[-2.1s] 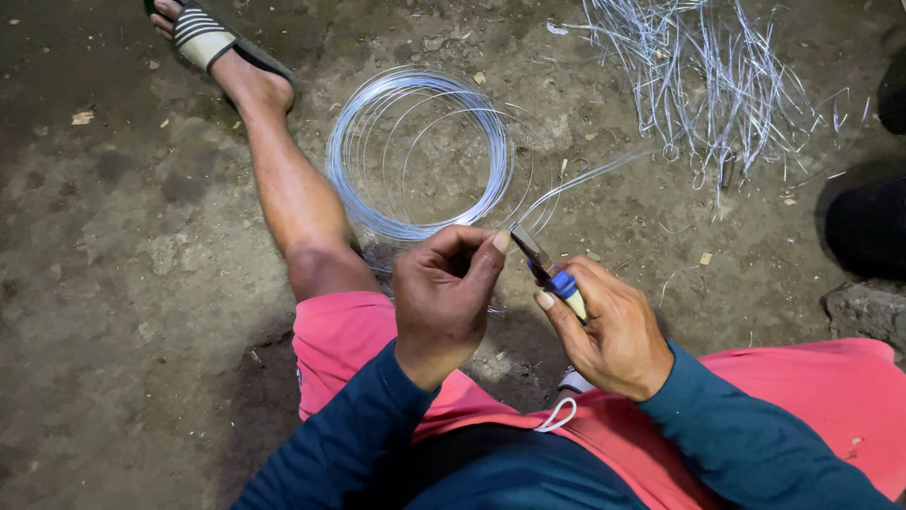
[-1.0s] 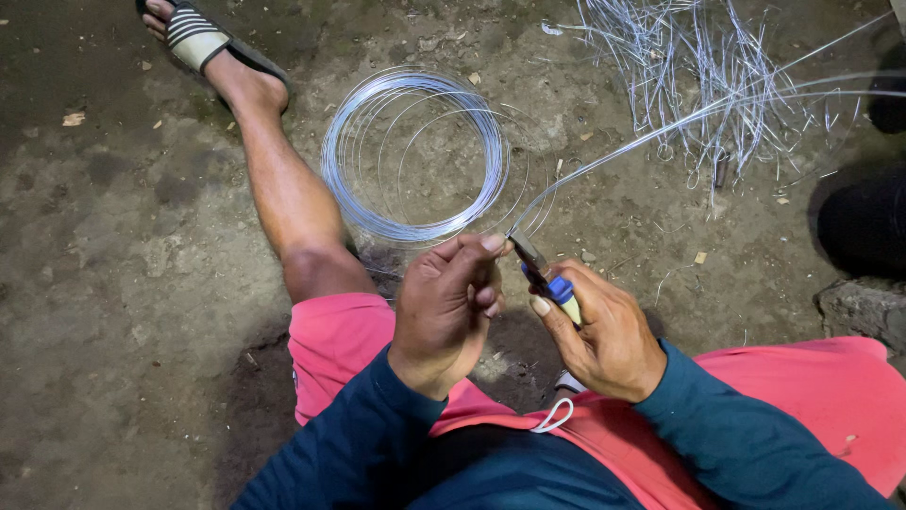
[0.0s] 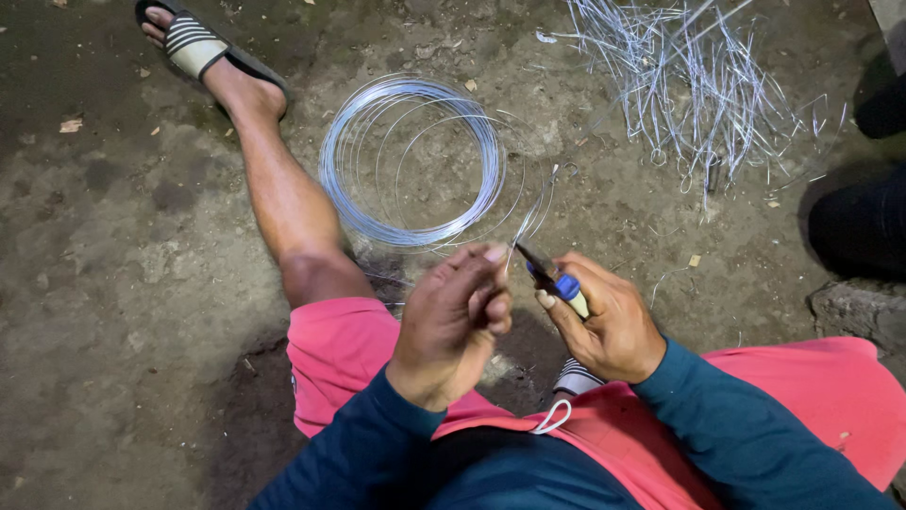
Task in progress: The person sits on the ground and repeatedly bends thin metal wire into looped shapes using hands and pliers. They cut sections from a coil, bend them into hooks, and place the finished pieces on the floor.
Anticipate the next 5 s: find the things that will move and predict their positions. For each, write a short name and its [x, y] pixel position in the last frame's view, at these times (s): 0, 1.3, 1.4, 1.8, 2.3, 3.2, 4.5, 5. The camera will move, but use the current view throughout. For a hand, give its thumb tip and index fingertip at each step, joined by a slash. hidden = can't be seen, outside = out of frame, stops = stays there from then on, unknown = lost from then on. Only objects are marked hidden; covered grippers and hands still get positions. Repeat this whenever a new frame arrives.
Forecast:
blue and yellow pliers: [558, 282] [545, 275] [543, 277] [595, 227] [594, 210] [566, 244] [554, 257] [552, 284]
bunch of long wire strands: [545, 191] [529, 157] [527, 158] [538, 161] [569, 172] [509, 203] [448, 217] [394, 213]
left hand: [489, 252]/[499, 260] [493, 249]/[491, 240] [491, 252]/[492, 242] [496, 259]/[502, 252] [530, 275]/[540, 284] [515, 276]/[530, 262] [433, 195]/[447, 191] [322, 150]/[338, 141]
right hand: [543, 299]/[549, 289] [537, 299]/[552, 295] [538, 299]/[551, 294] [556, 250]/[560, 254] [553, 245]/[576, 251] [530, 284]/[572, 294] [532, 293]/[537, 306] [532, 318]/[529, 318]

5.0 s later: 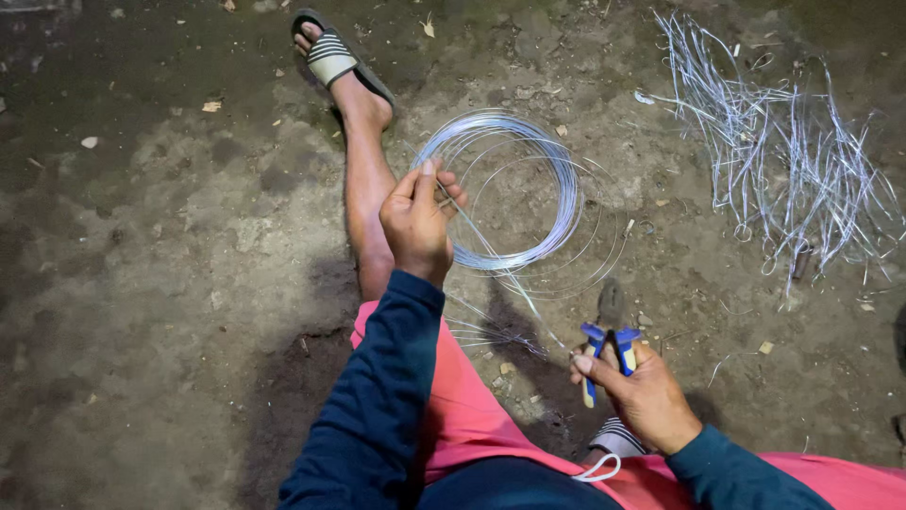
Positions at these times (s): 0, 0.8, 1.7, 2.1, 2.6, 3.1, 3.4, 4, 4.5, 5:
blue and yellow pliers: [610, 333] [697, 280] [669, 310] [630, 320] [628, 325] [627, 338] [641, 382] [617, 406] stops
bunch of long wire strands: [474, 234] [622, 328] [588, 282] [591, 276] [589, 280] [589, 286] [633, 274] [617, 235] [494, 284] [451, 249]
left hand: [426, 167]/[441, 162] [618, 320]/[615, 325] [583, 285]/[589, 289] [585, 282]/[588, 287] [585, 288]/[585, 298] [592, 289]/[590, 298] [626, 273]/[642, 267] [625, 233]/[633, 222] [495, 291]/[495, 283] [452, 240]/[448, 234]
right hand: [583, 361]/[580, 361] [642, 300]/[671, 318] [650, 320]/[648, 311] [622, 337]/[628, 316] [625, 343]/[637, 340] [628, 364]/[641, 377] [662, 391]/[672, 400] [644, 413]/[656, 422] [640, 423]/[647, 422] [628, 426]/[638, 430]

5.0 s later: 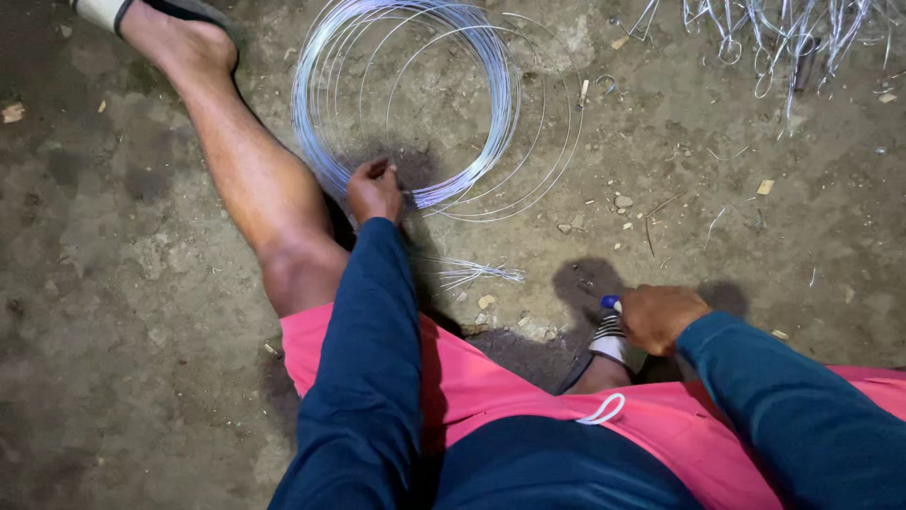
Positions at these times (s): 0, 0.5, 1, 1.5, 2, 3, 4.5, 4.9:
bunch of long wire strands: [394, 177] [402, 178] [401, 181] [474, 236] hidden hidden [551, 135] [543, 138]
short piece of wire: hidden hidden hidden hidden hidden [498, 267] [498, 156] [498, 141]
left hand: [390, 166]/[384, 161] [398, 169]/[393, 166] [391, 162]/[390, 156] [385, 168]/[389, 165] [411, 184]/[416, 192] [491, 271]/[495, 259] [493, 163]/[482, 148] [494, 151]/[492, 134]
right hand: [627, 325]/[640, 322] [625, 332]/[621, 320] [573, 282]/[582, 273] [586, 154]/[595, 144] [890, 33]/[850, 64] [773, 121]/[742, 124] [621, 204]/[609, 214] [601, 212]/[590, 220]

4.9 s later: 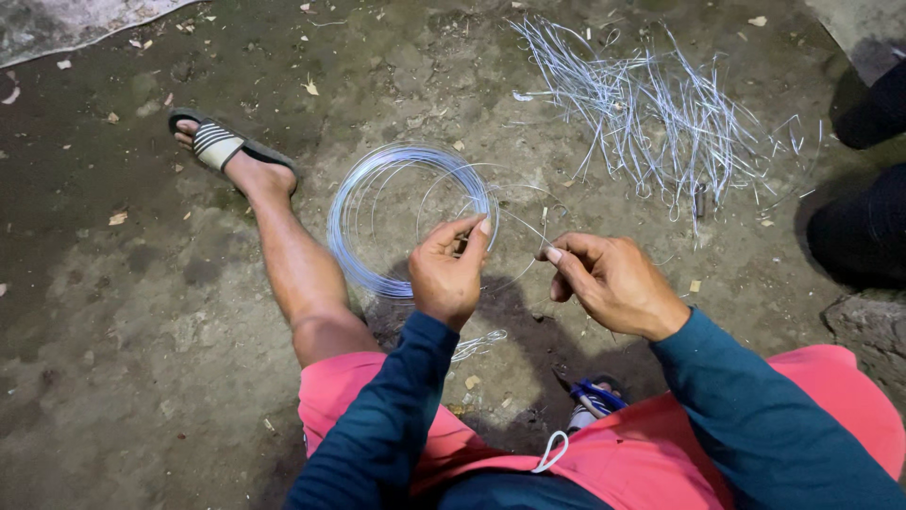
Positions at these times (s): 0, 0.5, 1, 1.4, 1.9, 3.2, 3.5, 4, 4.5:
bunch of long wire strands: [512, 217] [512, 214] [521, 228] [504, 198] [486, 190] [451, 224] [458, 225] [469, 225] [457, 233]
left hand: [483, 226]/[481, 218] [469, 220]/[467, 212] [515, 254]/[518, 238] [520, 231]/[531, 229] [500, 209]/[508, 190] [349, 147]/[346, 110] [365, 157]/[352, 120] [356, 164]/[356, 136] [371, 173]/[378, 150]
right hand: [552, 257]/[549, 270] [559, 257]/[552, 267] [560, 243]/[558, 241] [550, 265]/[563, 253] [544, 269]/[552, 263] [562, 281]/[566, 287] [565, 277]/[567, 284] [563, 281]/[565, 277] [549, 278]/[539, 274]

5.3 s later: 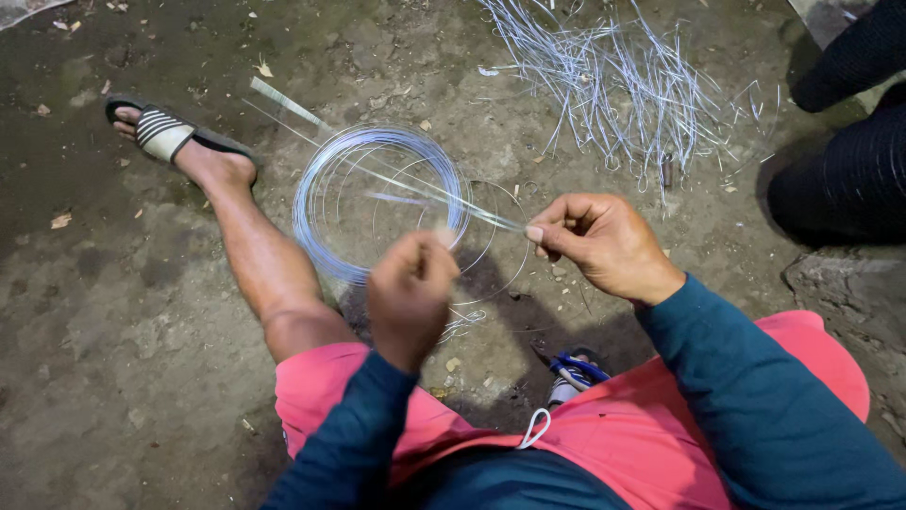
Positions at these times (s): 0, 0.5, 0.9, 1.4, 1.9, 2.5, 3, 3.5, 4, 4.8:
bunch of long wire strands: [418, 184] [522, 269] [522, 273] [527, 270] [512, 237] [499, 254] [509, 233] [531, 271] [503, 255] [507, 261]
short piece of wire: [399, 198] [516, 280] [514, 283] [519, 275] [524, 237] [496, 265] [501, 244] [517, 251] [499, 273] [509, 257]
left hand: [442, 215]/[451, 217] [498, 283]/[501, 273] [503, 283]/[508, 279] [516, 284]/[517, 274] [490, 255]/[495, 252] [487, 243]/[487, 237] [492, 245]/[494, 237] [509, 282]/[513, 276] [488, 255]/[491, 247] [500, 267]/[497, 263]
right hand: [536, 230]/[535, 237] [528, 268]/[533, 276] [539, 268]/[541, 280] [539, 268]/[545, 282] [547, 236]/[540, 232] [505, 273]/[510, 262] [511, 254]/[498, 250] [532, 242]/[528, 234] [531, 271]/[520, 263] [532, 263]/[525, 261]

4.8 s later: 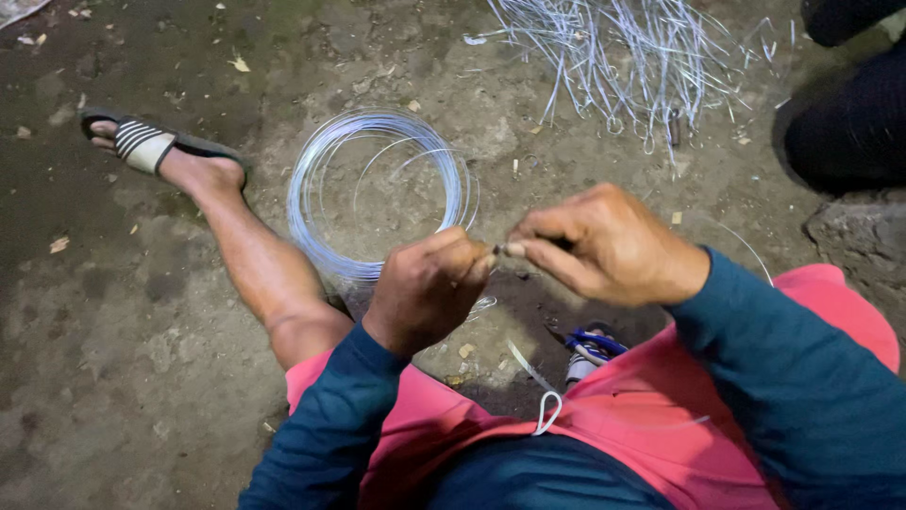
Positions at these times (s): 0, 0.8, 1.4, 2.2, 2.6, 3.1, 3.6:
bunch of long wire strands: [498, 254] [515, 260] [494, 255] [481, 234] [496, 236] [468, 205] [439, 204]
left hand: [491, 260]/[488, 257] [495, 272]/[496, 267] [482, 257]/[479, 253] [466, 236]/[465, 228] [482, 241]/[490, 240] [458, 194]/[466, 193] [424, 192]/[425, 188]
right hand: [525, 254]/[517, 251] [522, 238]/[519, 235] [516, 261]/[511, 263] [500, 253]/[494, 264] [511, 254]/[510, 259] [483, 228]/[478, 237] [466, 222]/[456, 218]

